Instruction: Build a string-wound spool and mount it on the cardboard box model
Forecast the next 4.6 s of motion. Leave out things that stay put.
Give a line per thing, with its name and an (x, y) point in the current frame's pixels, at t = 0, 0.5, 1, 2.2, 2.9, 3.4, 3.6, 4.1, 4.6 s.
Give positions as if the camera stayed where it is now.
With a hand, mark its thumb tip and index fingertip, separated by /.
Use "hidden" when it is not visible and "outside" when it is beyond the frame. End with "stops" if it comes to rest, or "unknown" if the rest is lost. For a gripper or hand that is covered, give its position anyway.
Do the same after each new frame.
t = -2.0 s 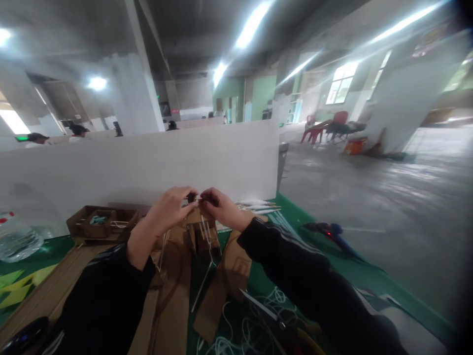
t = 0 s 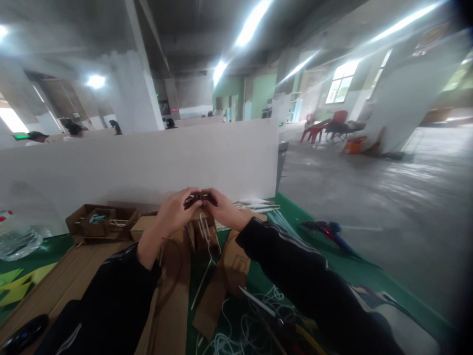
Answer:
small cardboard spool on a stick axle: (197, 196) (193, 197) (192, 196) (190, 198) (190, 197) (186, 197) (186, 199) stops
left hand: (201, 201)/(202, 191) (196, 202)/(198, 192) (193, 202)/(196, 192) (195, 201)/(194, 193) (194, 200)/(194, 193) (192, 200)/(192, 193) (191, 203)/(192, 195) stops

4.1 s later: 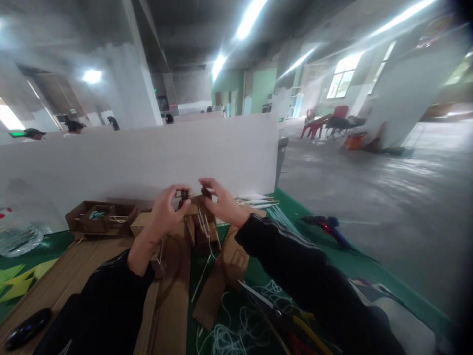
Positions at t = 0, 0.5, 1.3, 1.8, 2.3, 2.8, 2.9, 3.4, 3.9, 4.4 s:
small cardboard spool on a stick axle: (184, 195) (186, 197) (187, 196) (183, 192) (191, 192) (191, 191) (193, 192) (196, 192) (194, 190) (192, 191)
left hand: (188, 200)/(189, 190) (188, 201)/(189, 192) (190, 202)/(192, 192) (187, 198)/(188, 188) (194, 197)/(196, 187) (195, 196)/(197, 188) stops
right hand: (203, 197)/(197, 183) (200, 193)/(196, 195) (214, 191)/(219, 207) (213, 197)/(221, 198) (211, 191)/(212, 192) (209, 196)/(211, 197) stops

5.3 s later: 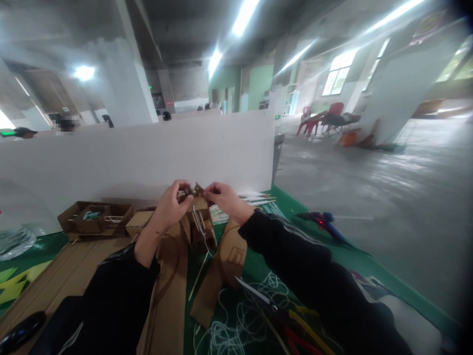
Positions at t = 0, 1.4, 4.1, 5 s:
left hand: (192, 195)/(190, 184) (193, 195)/(194, 185) (180, 201)/(180, 192) (241, 228)/(245, 225)
right hand: (203, 193)/(205, 195) (310, 183)/(320, 186) (279, 180)/(280, 181) (246, 223)/(246, 231)

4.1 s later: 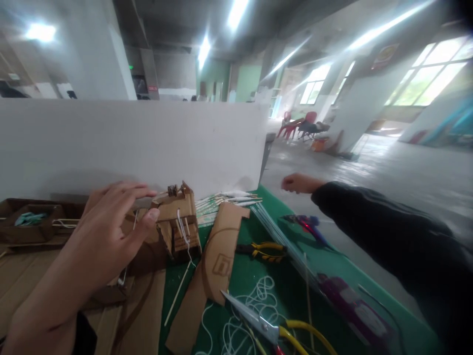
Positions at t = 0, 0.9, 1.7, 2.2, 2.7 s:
left hand: (157, 210)/(158, 195) (243, 249)/(248, 245) (241, 245)/(242, 245) (243, 247)/(241, 243) (245, 250)/(251, 253)
right hand: (275, 182)/(276, 183) (252, 246)/(248, 253) (249, 238)/(248, 237) (248, 248)/(240, 242) (251, 248)/(242, 242)

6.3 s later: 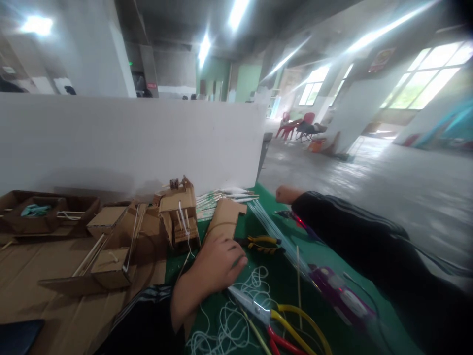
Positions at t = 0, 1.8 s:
blue hot glue gun: (299, 221) (315, 210)
left hand: (247, 260)/(247, 260) (150, 193)/(155, 187)
right hand: (270, 191)/(270, 188) (310, 215)/(308, 215)

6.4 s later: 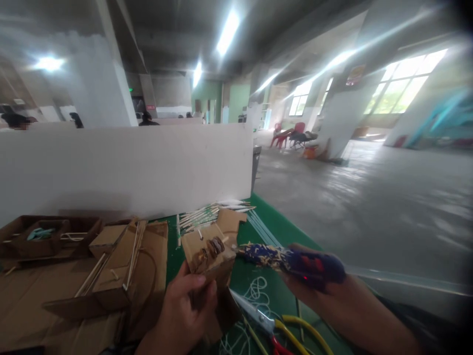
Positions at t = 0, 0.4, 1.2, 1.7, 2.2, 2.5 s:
small cardboard spool on a stick axle: (215, 247) (217, 248) (203, 251) (199, 256) stops
cardboard box model with white sticks: (210, 268) (210, 271) (203, 277) (194, 277) stops
blue hot glue gun: (299, 264) (294, 262) (299, 271) (284, 282) (283, 282) (284, 288)
left hand: (207, 282)/(203, 282) (205, 284)/(206, 289) (202, 280)/(204, 283) (217, 290)/(208, 292) (212, 288)/(215, 295) (213, 290)/(218, 292)
right hand: (278, 272)/(282, 272) (278, 269)/(279, 273) (287, 293)/(294, 312) (268, 304)/(275, 325) (266, 303)/(283, 330) (266, 302)/(269, 301)

